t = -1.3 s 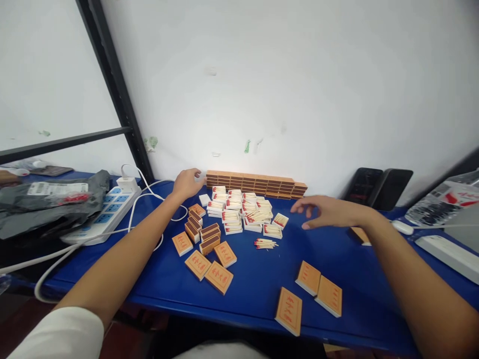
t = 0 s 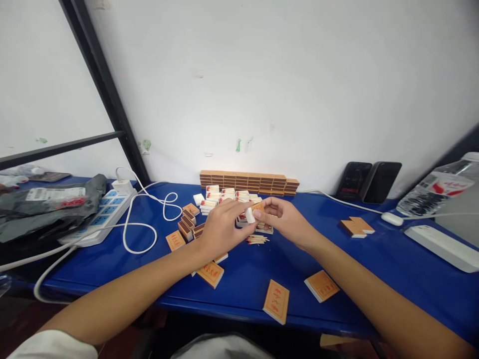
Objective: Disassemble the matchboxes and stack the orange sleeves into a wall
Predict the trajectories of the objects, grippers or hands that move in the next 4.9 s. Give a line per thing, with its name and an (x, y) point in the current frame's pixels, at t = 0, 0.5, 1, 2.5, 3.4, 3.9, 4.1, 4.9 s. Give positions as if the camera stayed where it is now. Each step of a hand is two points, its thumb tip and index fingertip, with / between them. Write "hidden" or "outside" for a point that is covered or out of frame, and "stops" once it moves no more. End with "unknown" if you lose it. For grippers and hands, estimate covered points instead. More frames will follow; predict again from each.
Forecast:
orange matchbox sleeve: (257, 211) (260, 212) (257, 205) (294, 179) stops
white tray of matches: (249, 215) (248, 216) (243, 210) (245, 207) (245, 206) (255, 211) (282, 202) (288, 211)
left hand: (255, 219)/(257, 205) (251, 219)/(261, 206) (256, 217)/(252, 201) (250, 216)/(245, 201) (251, 216)/(244, 203) (258, 224)/(249, 204) (250, 213)/(244, 200) (246, 211)/(244, 208)
right hand: (254, 212)/(259, 211) (263, 198)/(259, 211) (261, 216)/(258, 199) (294, 182)/(300, 177) (269, 192)/(271, 201) (257, 201)/(261, 209) (279, 193)/(283, 199) (281, 217)/(268, 208)

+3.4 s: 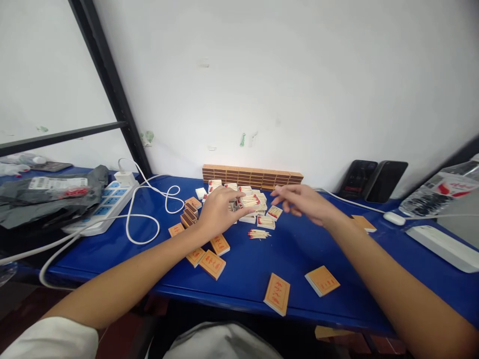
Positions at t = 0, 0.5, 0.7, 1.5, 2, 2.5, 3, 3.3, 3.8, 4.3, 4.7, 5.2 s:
white tray of matches: (249, 200) (260, 205) (285, 197) (291, 206) (290, 206) (288, 205) stops
orange matchbox sleeve: (278, 293) (278, 293) (278, 293) (278, 293) (278, 293) (278, 293) (278, 293) (278, 293) (266, 231) (259, 204) (254, 205) (275, 196)
left hand: (253, 211)/(247, 198) (261, 219)/(251, 199) (253, 208)/(247, 195) (249, 205)/(246, 203) (248, 204)/(246, 205) (249, 205)/(247, 205) (250, 209)/(248, 210) (250, 209)/(249, 208) (258, 214)/(253, 209) (254, 214)/(253, 200) (254, 215)/(250, 200) (257, 217)/(251, 203)
right hand: (272, 187)/(273, 197) (260, 196)/(263, 204) (282, 189)/(286, 196) (283, 213)/(270, 203) (279, 218)/(288, 210) (278, 213)/(280, 199) (274, 217)/(271, 211) (309, 314)/(265, 278) (273, 244)/(264, 230) (264, 211)/(261, 196) (261, 205)/(263, 208) (276, 192)/(284, 200)

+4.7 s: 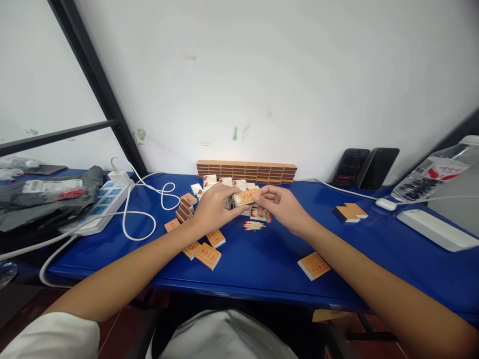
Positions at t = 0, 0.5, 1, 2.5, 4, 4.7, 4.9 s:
orange matchbox sleeve: (247, 197) (267, 187) (303, 205) hidden (305, 206) stops
white tray of matches: (237, 200) (244, 201) (257, 240) (254, 243) stops
orange matchbox sleeve: (314, 265) (314, 265) (314, 265) (255, 196) (287, 182) (301, 192) (302, 193)
white tray of matches: hidden hidden hidden (240, 199) (237, 188) (233, 231) (233, 229)
left hand: (247, 207)/(243, 193) (250, 208)/(244, 196) (261, 256)/(256, 238) (249, 207)/(247, 192) (236, 197)/(232, 187) (227, 236)/(226, 227) (226, 235)/(225, 228)
right hand: (252, 197)/(255, 200) (268, 184)/(276, 191) (302, 203)/(310, 201) (257, 209)/(255, 189) (288, 180)/(294, 183) (303, 188)/(311, 195) (304, 190)/(314, 198)

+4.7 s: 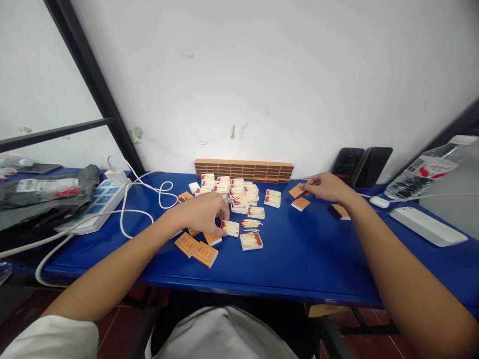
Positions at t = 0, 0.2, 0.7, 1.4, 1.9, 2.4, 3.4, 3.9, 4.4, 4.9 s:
orange matchbox sleeve: (298, 190) (299, 191) (307, 196) stops
orange matchbox sleeve: (340, 211) (340, 211) (340, 211) (318, 210) (301, 211) (254, 204) (254, 195) (273, 191) (303, 189) (300, 192)
white tray of matches: hidden hidden hidden hidden hidden hidden (239, 196) (248, 196) (275, 242) (275, 246)
left hand: (225, 233)/(224, 225) (224, 233)/(223, 226) (227, 229)/(226, 220) (236, 216)/(233, 215) (240, 209)/(239, 205) (251, 213)/(252, 201) (248, 206)/(243, 188) (248, 206)/(242, 194) (275, 256)/(272, 236) (271, 257)/(272, 230)
right hand: (300, 186)/(307, 194) (301, 189)/(310, 196) (323, 195)/(334, 197) (305, 210)/(323, 210) (295, 217)/(298, 211) (245, 214)/(258, 204) (256, 207)/(253, 190) (275, 201)/(274, 186) (302, 195)/(306, 189) (351, 214)/(355, 210)

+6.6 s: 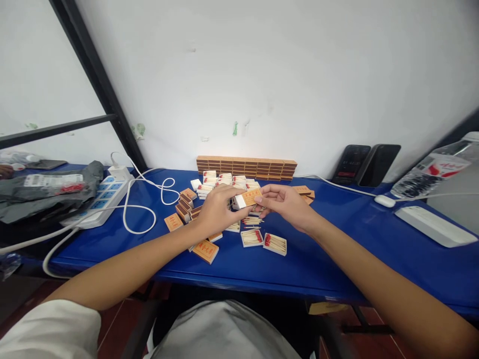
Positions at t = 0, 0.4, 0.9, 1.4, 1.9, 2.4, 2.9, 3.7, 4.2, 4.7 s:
orange matchbox sleeve: (252, 196) (256, 200) (258, 195) (258, 197) (290, 178) (310, 196) (320, 209) stops
white tray of matches: (240, 201) (243, 201) (244, 196) (244, 198) (267, 213) (278, 229) stops
stack of orange sleeves: (196, 213) (196, 213) (196, 213) (196, 213) (196, 213) (196, 213) (196, 213) (198, 215) (175, 179) (161, 187)
left hand: (250, 206)/(252, 195) (250, 209)/(255, 192) (252, 207)/(248, 185) (253, 209)/(250, 194) (267, 222)/(269, 208) (278, 228)/(276, 215) (210, 200)/(206, 197) (200, 223)/(200, 214) (182, 186)/(178, 178) (168, 193)/(161, 190)
right hand: (256, 199)/(255, 199) (257, 191)/(259, 197) (260, 203)/(257, 191) (259, 207)/(256, 193) (289, 185)/(291, 172) (310, 202)/(306, 193) (325, 213)/(316, 200) (302, 194)/(307, 195) (298, 193)/(305, 195) (299, 197)/(303, 198)

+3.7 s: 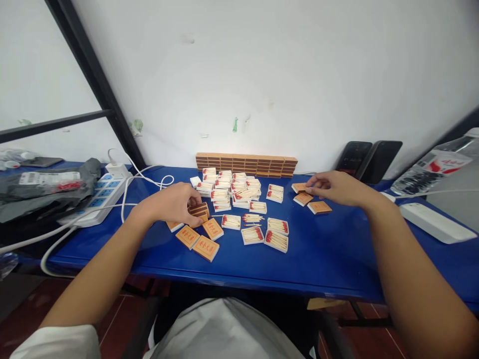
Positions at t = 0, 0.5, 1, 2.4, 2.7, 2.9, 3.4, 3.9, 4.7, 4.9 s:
stack of orange sleeves: (198, 212) (174, 177) (159, 185) (177, 180) (179, 178) (179, 178) (179, 178) (179, 178) (179, 178) hidden
stack of orange sleeves: (184, 205) (184, 205) (184, 205) (184, 205) (184, 205) (184, 205) (182, 179) (168, 169) hidden hidden
left hand: (200, 221)/(199, 212) (181, 184)/(177, 175) (168, 191)/(160, 187) (183, 188)/(187, 180) (185, 205)/(193, 193) (183, 211)/(192, 195) (182, 179)/(178, 170) (176, 167)/(165, 165) (185, 198)/(189, 190) (186, 202)/(187, 191)
right hand: (303, 191)/(308, 192) (299, 190)/(305, 192) (300, 194)/(304, 195) (296, 197)/(301, 198) stops

